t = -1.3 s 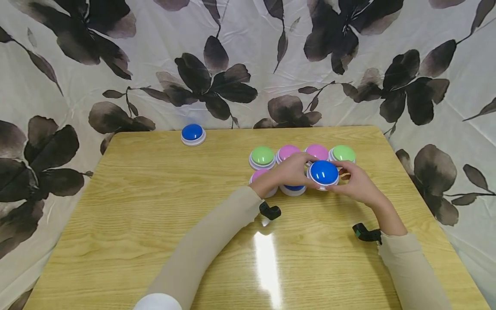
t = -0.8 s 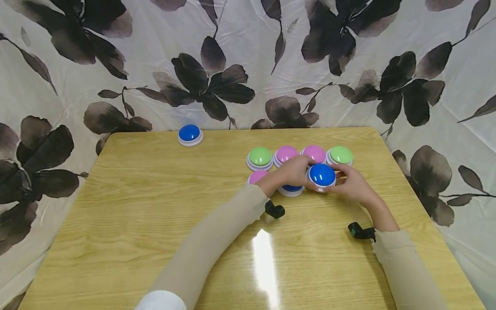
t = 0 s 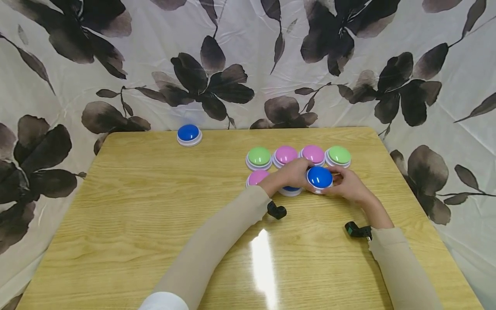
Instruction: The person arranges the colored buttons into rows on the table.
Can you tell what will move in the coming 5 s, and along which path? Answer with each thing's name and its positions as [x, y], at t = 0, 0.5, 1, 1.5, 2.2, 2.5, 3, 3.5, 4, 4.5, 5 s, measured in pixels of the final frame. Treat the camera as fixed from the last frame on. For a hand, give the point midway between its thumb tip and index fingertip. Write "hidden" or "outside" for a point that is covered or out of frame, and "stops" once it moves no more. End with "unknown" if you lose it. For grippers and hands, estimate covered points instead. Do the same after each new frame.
left hand: [309, 179] [308, 181] [306, 178] [306, 176] [284, 159] [258, 154] [218, 156] [197, 148] [178, 139] [178, 139] [182, 135]
right hand: [314, 180] [314, 181] [314, 181] [314, 180] [302, 163] [286, 161] [270, 164] [268, 168] [261, 165] [248, 165] [237, 167]

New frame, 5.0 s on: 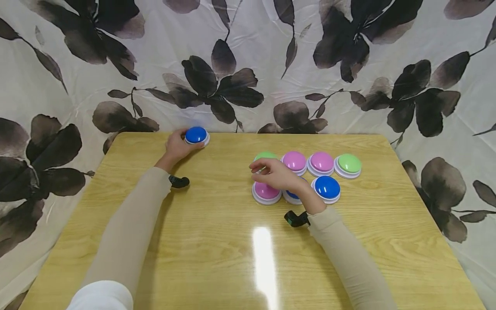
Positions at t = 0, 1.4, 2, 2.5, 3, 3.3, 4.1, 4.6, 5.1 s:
blue button with white base: [197, 136] [196, 156] [203, 176] [211, 199] [238, 207] [254, 205] [297, 193] [321, 190] [340, 186]
left hand: [190, 137] [189, 156] [197, 176] [205, 198] [232, 206] [248, 204] [286, 190] [308, 188] [327, 183]
right hand: [244, 172] [211, 168] [210, 176] [214, 195] [236, 204] [250, 203] [291, 192] [313, 189] [334, 184]

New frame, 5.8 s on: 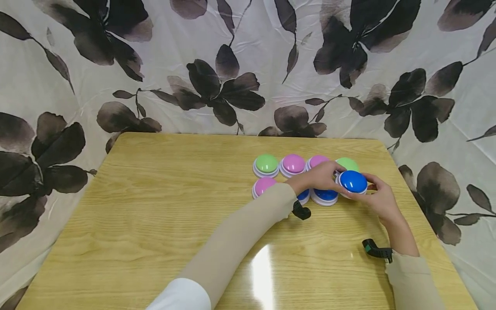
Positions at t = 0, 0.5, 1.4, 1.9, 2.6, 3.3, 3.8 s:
left hand: [340, 182] [343, 182] [341, 187] [340, 187] [339, 188] [340, 185] [321, 173]
right hand: [345, 181] [349, 183] [347, 188] [346, 190] [346, 191] [350, 188] [362, 172]

